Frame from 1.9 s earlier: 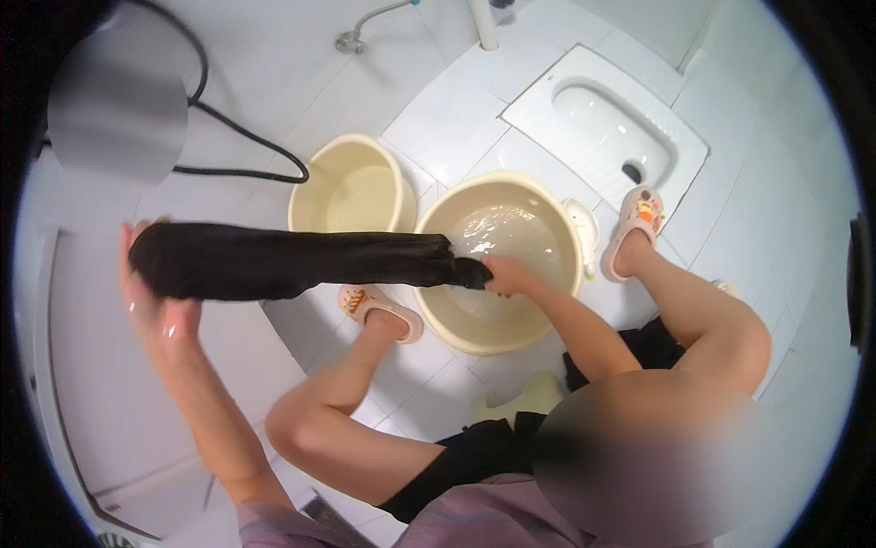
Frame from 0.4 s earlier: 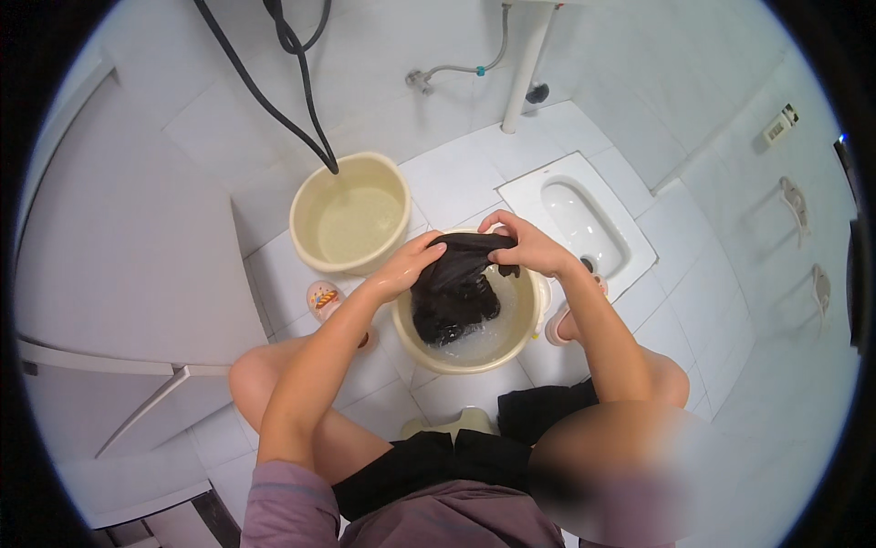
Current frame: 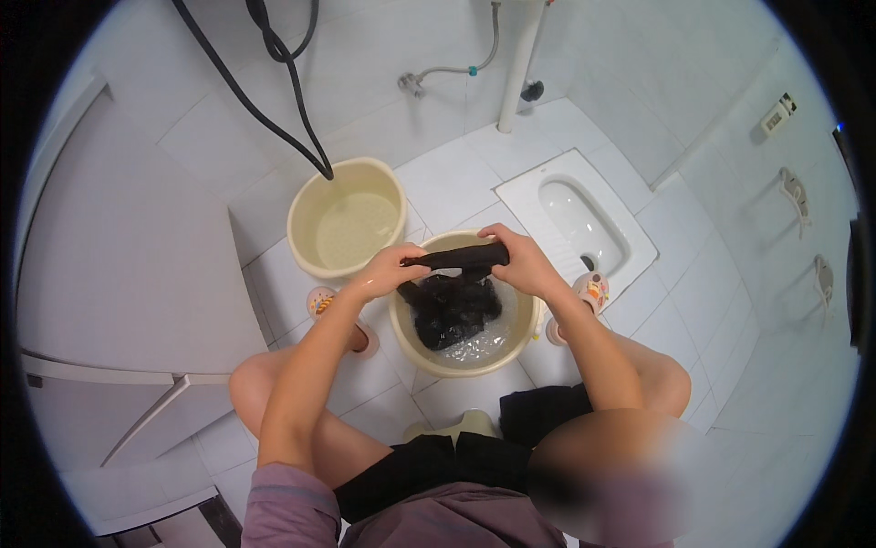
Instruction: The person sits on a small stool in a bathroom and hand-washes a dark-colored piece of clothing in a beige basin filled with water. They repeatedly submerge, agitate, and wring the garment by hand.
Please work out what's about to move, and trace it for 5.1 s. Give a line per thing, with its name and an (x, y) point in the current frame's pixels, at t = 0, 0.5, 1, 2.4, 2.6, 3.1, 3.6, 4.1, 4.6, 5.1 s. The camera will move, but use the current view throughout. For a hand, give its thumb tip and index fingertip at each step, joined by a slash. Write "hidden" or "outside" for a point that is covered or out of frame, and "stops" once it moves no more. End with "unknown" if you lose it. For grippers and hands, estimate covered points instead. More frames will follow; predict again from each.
dark garment: (454, 290) (451, 316) (465, 302) (447, 339) (452, 329) (463, 322) (469, 329) (479, 323) (487, 310) (486, 306)
white soap bar: hidden hidden hidden (455, 307) (451, 284) (451, 263) (451, 268) (452, 263) hidden hidden
left hand: (427, 272)/(431, 267) (485, 296)/(489, 242) (447, 289)/(449, 278) (441, 298)/(433, 292) (437, 276)/(449, 278) (445, 272)/(462, 271) (458, 272)/(474, 279) (455, 261)/(470, 272) (437, 267)/(451, 269) (420, 260)/(437, 265)
right hand: (497, 268)/(483, 235) (479, 294)/(462, 250) (548, 278)/(555, 272) (464, 306)/(466, 300) (444, 273)/(451, 270) (432, 266)/(435, 264) (437, 265)/(434, 263) (445, 250)/(446, 253) (426, 279)/(428, 280) (426, 259)/(430, 262)

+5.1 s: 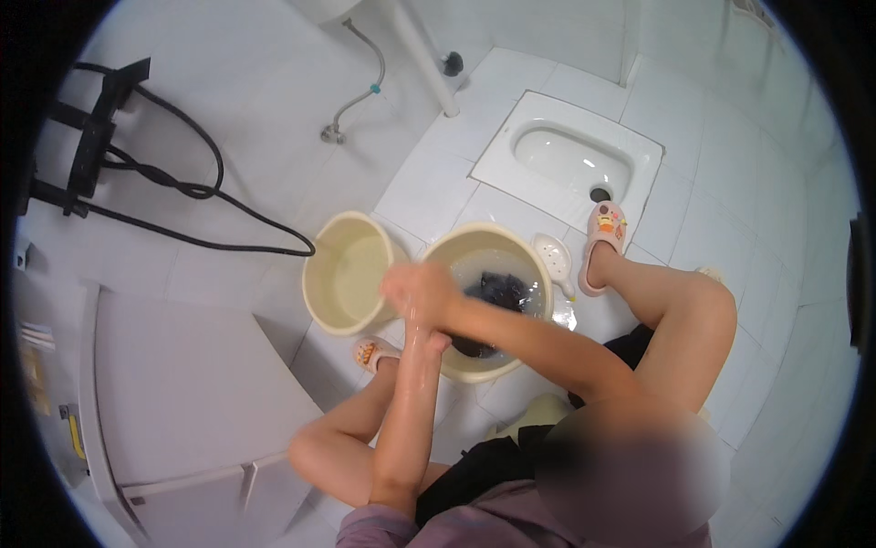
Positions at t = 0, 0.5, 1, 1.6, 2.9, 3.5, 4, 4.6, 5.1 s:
dark garment: (490, 301) (490, 301) (491, 299) (473, 310) (398, 309) (403, 306) (395, 306) (437, 300) (459, 293)
white soap bar: hidden hidden hidden hidden (412, 288) (425, 295) (406, 285) (511, 230) (549, 246)
left hand: (408, 291)/(426, 287) (406, 282)/(423, 277) (403, 274)/(415, 270) (367, 288)/(379, 275) (315, 277)/(329, 294) (280, 272)/(296, 295) (294, 274)/(305, 294) (335, 264)/(333, 284) (410, 265)/(420, 265)
right hand: (389, 298)/(396, 299) (377, 296)/(388, 300) (367, 317)/(377, 317) (421, 253)/(418, 277) (403, 297)/(409, 282) (419, 301)/(417, 288) (405, 295)/(402, 281) (504, 236)/(512, 224) (553, 244)/(554, 231)

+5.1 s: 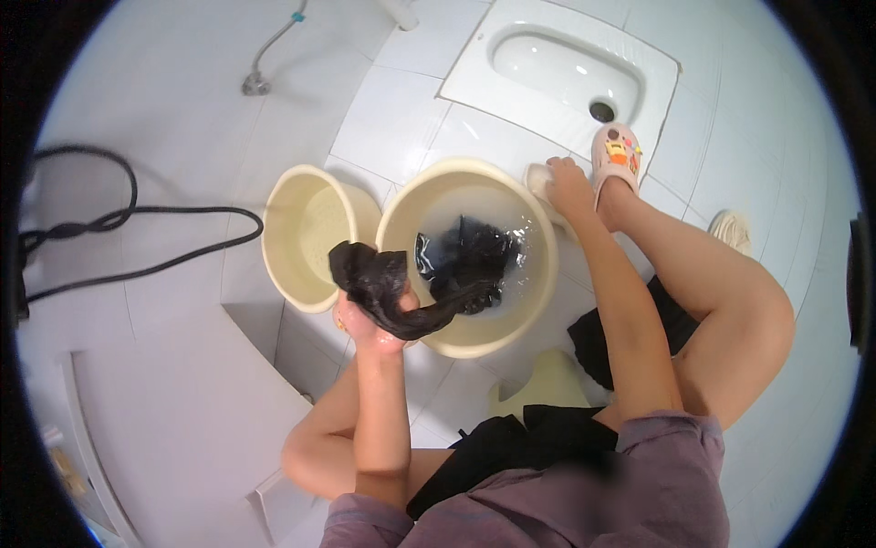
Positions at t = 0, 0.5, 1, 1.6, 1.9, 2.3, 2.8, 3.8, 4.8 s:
dark garment: (427, 290) (402, 334) (400, 314) (404, 317) (408, 318) (410, 315) (410, 320) stops
left hand: (356, 261)/(368, 262) (368, 288)/(395, 277) (385, 270)/(402, 266) (398, 251)/(416, 266) (402, 252)/(422, 255) (384, 260)/(400, 256) (403, 261)/(421, 262) (399, 265)/(416, 263) (393, 263)/(407, 268)
right hand: (550, 178)/(550, 161) (367, 309)/(367, 287) (362, 282)/(364, 263) (386, 274)/(410, 280) (382, 277)/(407, 281) (394, 308)/(404, 303) (373, 277)/(405, 279) (373, 272)/(402, 282) (357, 277)/(385, 276)

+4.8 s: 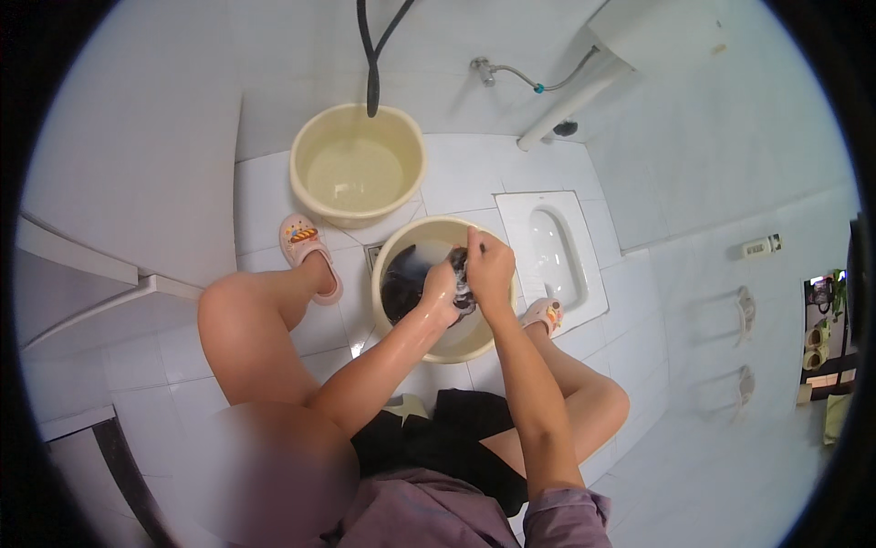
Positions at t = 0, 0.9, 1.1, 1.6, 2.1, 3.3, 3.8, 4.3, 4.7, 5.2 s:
dark garment: (424, 282) (459, 278) (446, 273) (422, 286) (422, 285) (407, 278) (441, 295) (460, 273) (417, 286) (426, 288)
left hand: (455, 245)/(466, 257) (463, 242)/(475, 252) (444, 227)/(451, 235) (456, 242)/(464, 266) (466, 247)/(477, 258) (450, 250)/(462, 269) (470, 233)/(466, 258) (461, 243)/(473, 251) (446, 252)/(465, 261) (467, 261)/(477, 276)
right hand: (468, 230)/(471, 248) (502, 223)/(490, 243) (498, 240)/(486, 252) (463, 244)/(464, 258) (451, 255)/(458, 273) (442, 262)/(445, 271) (461, 301)/(473, 296) (519, 254)/(520, 242) (449, 262)/(458, 265) (471, 257)/(472, 271)

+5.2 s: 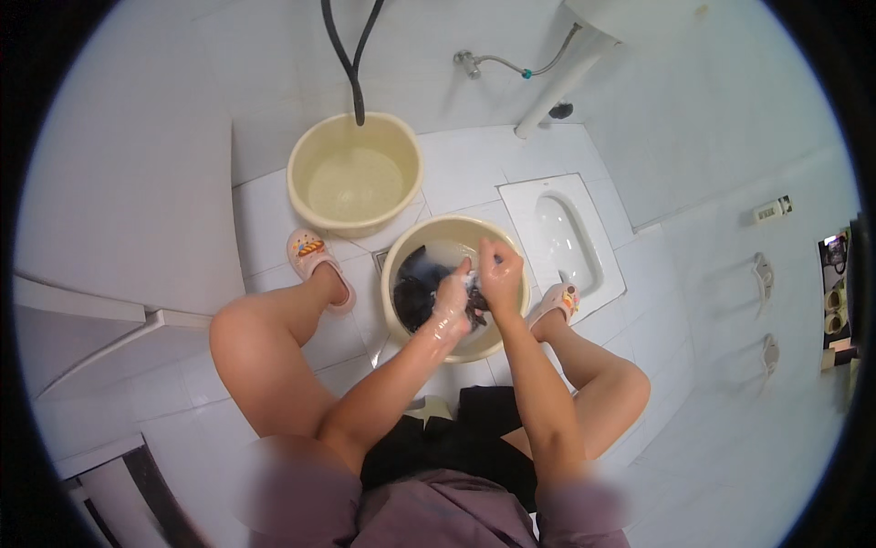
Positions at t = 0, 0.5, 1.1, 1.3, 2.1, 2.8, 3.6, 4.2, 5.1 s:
dark garment: (430, 290) (431, 292) (426, 290) (414, 287) (457, 301) (483, 298) (481, 293) (480, 303) (441, 298)
left hand: (468, 259)/(480, 273) (468, 263)/(482, 275) (463, 257)/(480, 268) (458, 252)/(474, 265) (451, 253)/(467, 257) (447, 249)/(469, 257) (477, 259)/(496, 272) (448, 262)/(468, 265) (437, 256)/(431, 258)
right hand: (471, 255)/(473, 269) (480, 258)/(485, 269) (487, 253)/(491, 265) (473, 251)/(478, 268) (471, 242)/(473, 257) (461, 252)/(458, 260) (531, 219)/(524, 237) (411, 305)/(431, 302) (462, 263)/(467, 273)

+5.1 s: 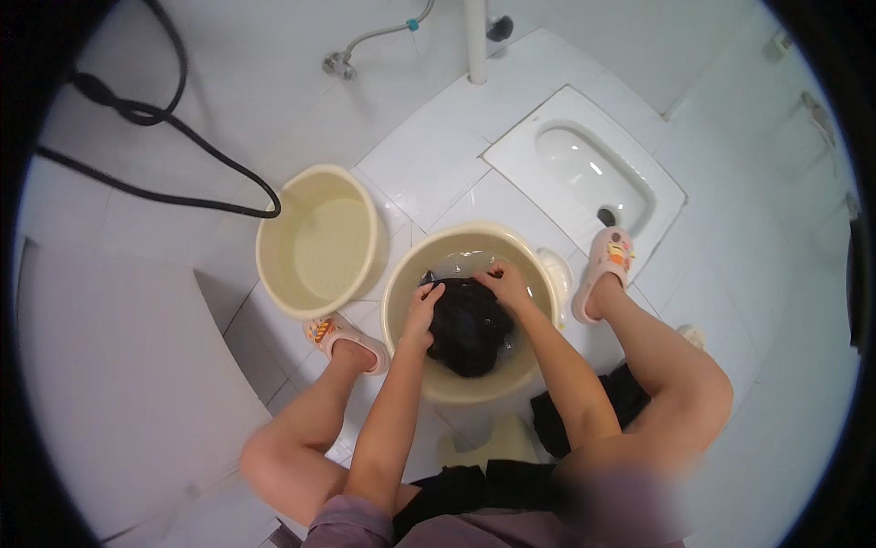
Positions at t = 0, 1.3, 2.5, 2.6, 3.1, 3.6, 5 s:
left hand: (441, 284)/(442, 283) (429, 284)/(448, 284) (410, 291)/(433, 290) (408, 289)/(432, 294) (399, 294)/(421, 290) (420, 279)/(439, 283) (422, 288)/(434, 291)
right hand: (477, 273)/(489, 279) (437, 293)/(444, 294) (413, 285)/(423, 291) (440, 269)/(445, 275) (408, 326)/(407, 321) (438, 269)/(443, 270) (462, 297)/(457, 286)

